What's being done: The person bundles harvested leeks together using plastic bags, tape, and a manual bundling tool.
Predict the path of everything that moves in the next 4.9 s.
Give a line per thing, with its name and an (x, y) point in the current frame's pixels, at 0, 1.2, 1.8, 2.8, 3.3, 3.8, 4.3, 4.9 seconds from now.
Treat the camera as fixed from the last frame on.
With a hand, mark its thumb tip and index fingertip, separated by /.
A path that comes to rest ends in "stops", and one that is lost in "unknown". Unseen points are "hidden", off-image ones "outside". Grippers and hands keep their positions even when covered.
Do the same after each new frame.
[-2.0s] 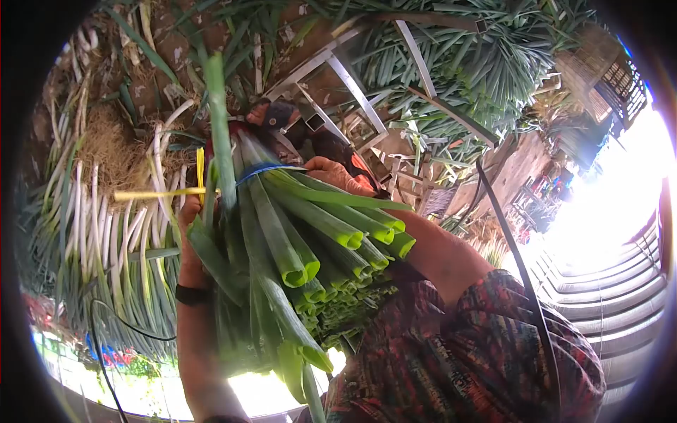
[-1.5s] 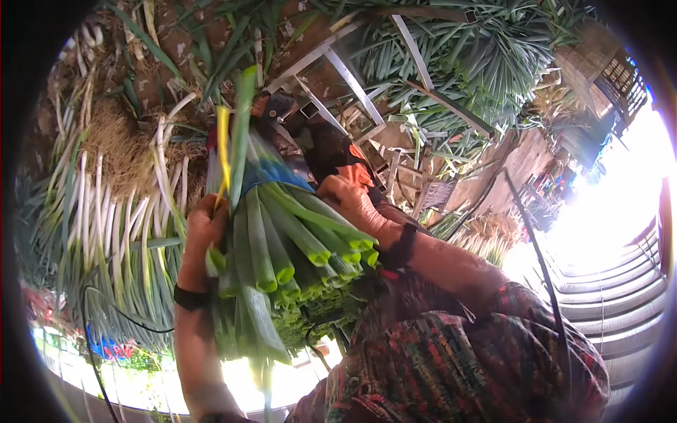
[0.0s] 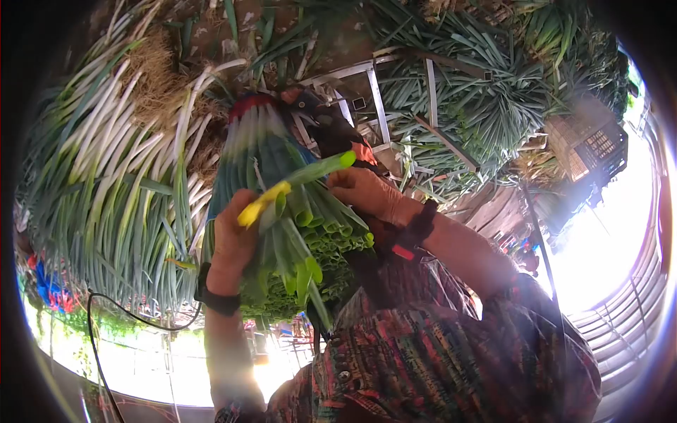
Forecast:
leek bundle in blue plastic bag: (273, 206) (248, 242) (228, 251) (230, 288) (222, 292) (243, 253) (231, 281) (235, 288)
yellow tie strap: (262, 203) (190, 174) (184, 181) (174, 217) (204, 250) (242, 227) (223, 276) (269, 320)
left hand: (257, 205)/(258, 200) (205, 192)/(208, 181) (218, 194)/(220, 185) (211, 227)/(201, 213) (206, 310)/(209, 300) (230, 251)/(230, 248) (226, 280)/(238, 278) (241, 283)/(247, 289)
right hand: (330, 193)/(329, 190) (221, 197)/(222, 187) (168, 187)/(171, 180) (170, 264)/(183, 266) (215, 259)/(227, 261) (247, 240)/(261, 231) (240, 288)/(245, 292) (276, 328)/(286, 334)

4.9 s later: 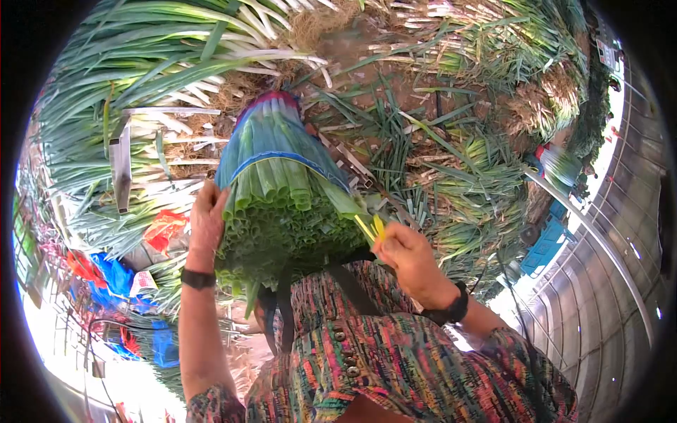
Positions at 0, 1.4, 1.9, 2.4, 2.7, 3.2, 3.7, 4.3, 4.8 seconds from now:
leek bundle in blue plastic bag: (284, 188) (315, 194) (316, 192) (289, 189) (263, 197) (254, 208) (268, 196) (278, 192) (268, 219)
yellow tie strap: (373, 229) (378, 231) (385, 231) (387, 263) (396, 248) (376, 252) (388, 230) (393, 219) (394, 241)
left hand: (226, 191)/(218, 202) (294, 196)/(268, 203) (295, 213)/(279, 224) (288, 213)/(274, 212) (159, 201)/(165, 199) (221, 220)/(225, 210) (235, 204)/(239, 200) (240, 199)/(241, 194) (223, 227)/(240, 220)
right hand: (383, 236)/(377, 247) (392, 242)/(386, 252) (400, 248)/(394, 257) (399, 275)/(398, 279) (405, 265)/(405, 268) (384, 272)/(386, 273) (398, 248)/(402, 254) (405, 236)/(410, 240) (408, 254)/(410, 258)

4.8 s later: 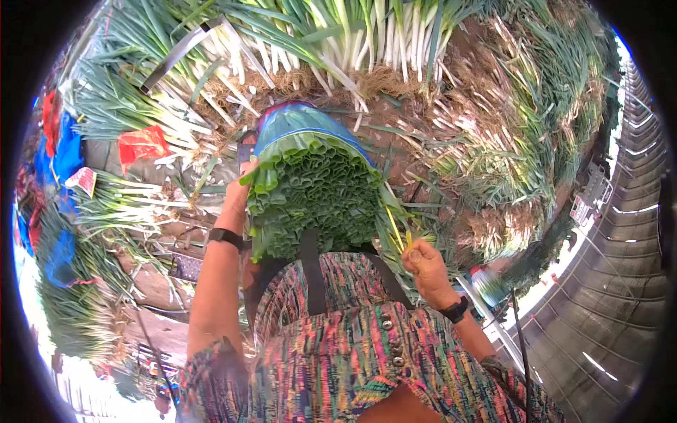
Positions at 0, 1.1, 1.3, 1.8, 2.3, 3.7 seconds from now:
leek bundle in blue plastic bag: (312, 180) (316, 161) (314, 161) (310, 163) (314, 164) (309, 178)
yellow tie strap: (404, 239) (403, 243) (400, 240) (391, 242) (389, 240) (402, 263)
left hand: (253, 165)/(263, 172) (219, 173)/(218, 174) (224, 173)/(226, 172) (258, 157)/(258, 155) (260, 156)/(265, 157) (226, 136)/(230, 137)
right hand: (411, 251)/(409, 256) (410, 252)/(405, 260) (406, 249)/(402, 257) (398, 251)/(394, 259) (395, 250)/(390, 259) (410, 269)/(406, 277)

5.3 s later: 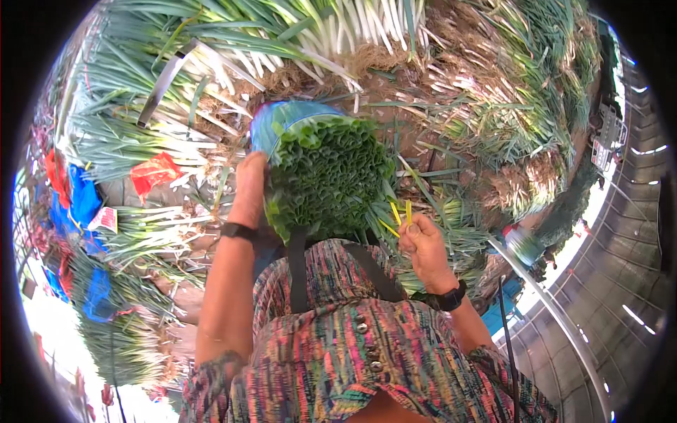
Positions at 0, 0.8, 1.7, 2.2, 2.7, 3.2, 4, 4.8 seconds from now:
leek bundle in blue plastic bag: (320, 169) (328, 161) (293, 151) (308, 149) (329, 148) (361, 136) (330, 126) (358, 131)
yellow tie strap: (403, 217) (434, 226) (400, 218) (409, 207) (454, 266) (496, 212) (380, 151) (460, 145)
left hand: (262, 155)/(267, 160) (236, 190)/(232, 195) (277, 178)/(280, 180) (267, 194)/(274, 185) (286, 189)/(286, 192) (286, 183)/(293, 185) (274, 183)/(281, 183) (290, 194)/(288, 191)
right hand: (409, 225)/(401, 235) (444, 230)/(437, 239) (410, 224)/(412, 234) (419, 214)/(417, 225) (469, 265)/(462, 274) (501, 215)/(489, 217) (379, 159)/(373, 162) (453, 142)/(445, 155)

